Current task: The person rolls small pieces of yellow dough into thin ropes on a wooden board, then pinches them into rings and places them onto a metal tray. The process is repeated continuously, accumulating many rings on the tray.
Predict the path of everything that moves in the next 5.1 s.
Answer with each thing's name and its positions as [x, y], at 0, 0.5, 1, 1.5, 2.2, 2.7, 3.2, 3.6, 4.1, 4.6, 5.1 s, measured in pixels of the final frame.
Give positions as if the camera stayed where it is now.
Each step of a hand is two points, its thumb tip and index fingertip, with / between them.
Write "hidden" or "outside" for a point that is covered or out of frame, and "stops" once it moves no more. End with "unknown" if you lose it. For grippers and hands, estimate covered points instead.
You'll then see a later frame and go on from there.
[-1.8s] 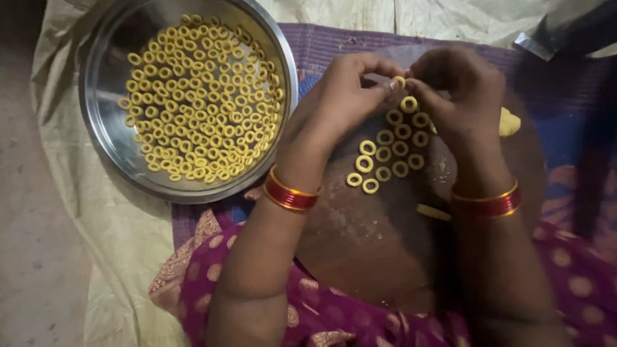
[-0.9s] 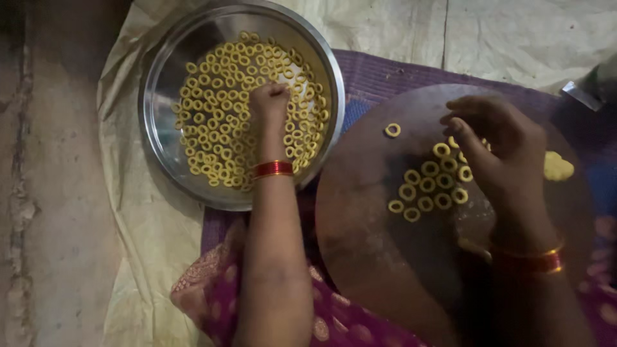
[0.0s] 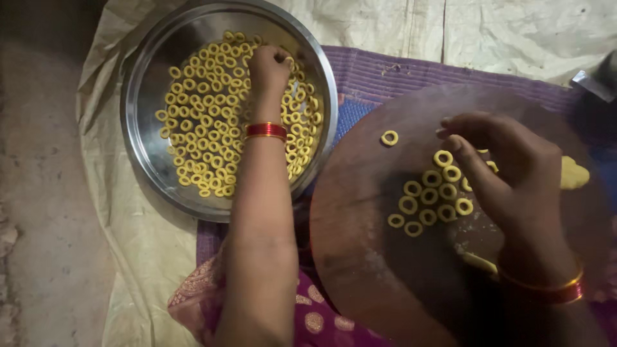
left hand: [289, 59]/[285, 57] [299, 66]/[297, 62] [307, 61]/[308, 54] [439, 144]/[435, 141] [432, 153]/[446, 148] [423, 187]/[424, 186] [415, 177]/[416, 169] [295, 109]/[287, 110] [301, 112]/[294, 110] [256, 102]/[255, 98] [258, 96]/[257, 91]
right hand: [453, 140]/[452, 122] [463, 142]/[461, 122] [481, 138]/[475, 121] [475, 166]/[459, 148] [488, 151]/[500, 134] [460, 161]/[461, 145] [460, 159]/[466, 150] [471, 155]/[474, 144] [479, 160]/[481, 144] [483, 159]/[484, 142] [477, 156]/[486, 132]

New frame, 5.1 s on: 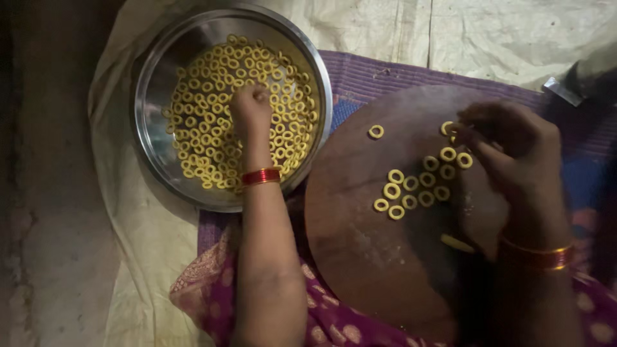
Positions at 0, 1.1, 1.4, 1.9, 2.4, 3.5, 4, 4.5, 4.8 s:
left hand: [263, 93]/[262, 88] [255, 57]/[246, 48] [214, 117]/[211, 117] [220, 98]/[216, 100] [413, 162]/[401, 140] [383, 195]/[381, 191] [260, 143]/[260, 144] [264, 154]/[264, 154] [262, 150]/[265, 151]
right hand: [461, 134]/[468, 112] [486, 130]/[486, 118] [481, 123]/[481, 114] [487, 123]/[488, 116] [432, 168]/[421, 155] [420, 173]/[421, 159] [426, 175]/[429, 161] [432, 178]/[436, 164] [429, 181]/[435, 167]

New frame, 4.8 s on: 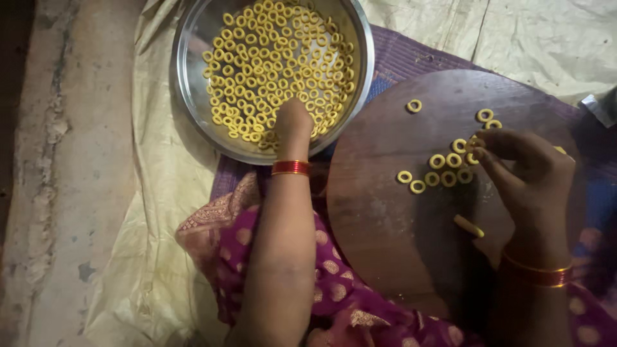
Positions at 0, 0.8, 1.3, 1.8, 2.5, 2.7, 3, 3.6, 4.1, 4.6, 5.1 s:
yellow dough ring: [454, 160] [454, 160] [454, 160] [454, 160] [454, 160] [454, 160] [454, 160] [413, 106] hidden hidden hidden
left hand: [297, 108]/[298, 110] [448, 152]/[447, 142] [260, 123]/[262, 125] [252, 126]/[253, 126] [448, 144]/[439, 143] [448, 148]/[439, 151] [447, 155]/[443, 158] [414, 102]/[416, 88] [325, 78]/[325, 75] [338, 76]/[330, 78] [340, 65]/[333, 70]
right hand: [477, 151]/[485, 138] [458, 160]/[465, 141] [468, 158]/[466, 142] [471, 156]/[471, 141] [497, 141]/[501, 131] [503, 142]/[505, 133] [479, 150]/[479, 137] [479, 148]/[478, 141] [479, 153]/[486, 130] [482, 161]/[485, 138] [454, 106]/[459, 92]

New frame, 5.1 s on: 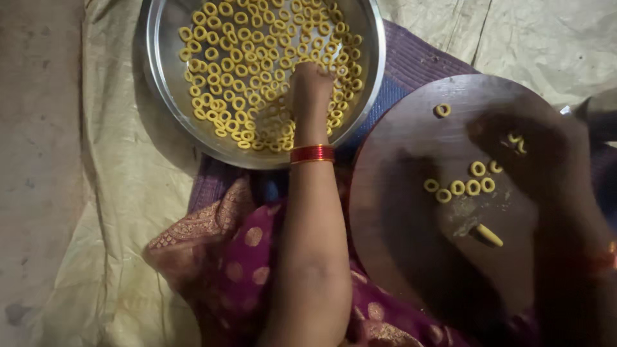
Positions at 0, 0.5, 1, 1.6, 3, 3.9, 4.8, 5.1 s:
left hand: [331, 74]/[321, 78] [324, 60]/[315, 69] [323, 56]/[318, 64] [449, 67]/[440, 69] [517, 147]/[515, 148] [330, 31]/[328, 27] [322, 31]/[317, 25] [324, 20]/[303, 15]
right hand: [476, 136]/[483, 123] [378, 56]/[378, 57] [375, 62]/[354, 59] [533, 113]/[526, 100] [540, 131]/[543, 123] [358, 14]/[361, 2] [339, 10]/[322, 10] [340, 14]/[334, 8]

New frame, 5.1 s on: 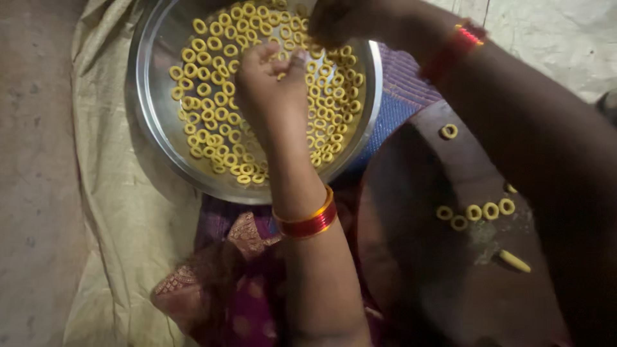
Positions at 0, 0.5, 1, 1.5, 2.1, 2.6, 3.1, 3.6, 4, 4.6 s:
left hand: [299, 51]/[277, 47] [294, 32]/[281, 34] [305, 40]/[295, 46] [464, 81]/[450, 82] [521, 172]/[515, 173] [527, 166]/[520, 163] [280, 75]/[277, 70] [274, 61]/[275, 62] [287, 40]/[286, 41] [567, 183]/[568, 163]
right hand: [318, 41]/[312, 34] [332, 32]/[332, 28] [390, 22]/[395, 12] [570, 173]/[570, 152] [556, 174]/[556, 160] [544, 183]/[547, 173] [547, 170]/[546, 168] [537, 188]/[536, 173] [546, 189]/[549, 173] [589, 196]/[597, 188]

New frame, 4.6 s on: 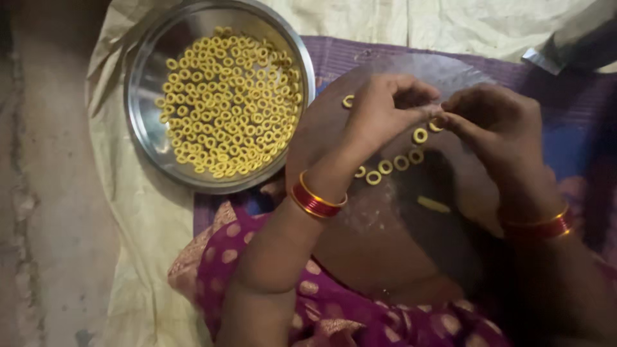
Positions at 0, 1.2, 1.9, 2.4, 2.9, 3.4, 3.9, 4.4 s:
yellow dough ring: [419, 136] [419, 136] [419, 136] [419, 136] [423, 128] [427, 121] [394, 95] [143, 86]
left hand: [439, 112]/[438, 94] [149, 110]/[147, 108] [186, 52]/[179, 49] [413, 96]/[400, 90] [406, 128]/[407, 128] [425, 130]/[426, 118] [390, 100]/[387, 99] [141, 87]/[136, 84]
right hand: [441, 117]/[447, 109] [442, 132]/[440, 128] [442, 117]/[441, 108] [442, 119]/[440, 109] [428, 130]/[426, 129] [434, 124]/[437, 114] [428, 118]/[423, 112] [417, 140]/[412, 127]

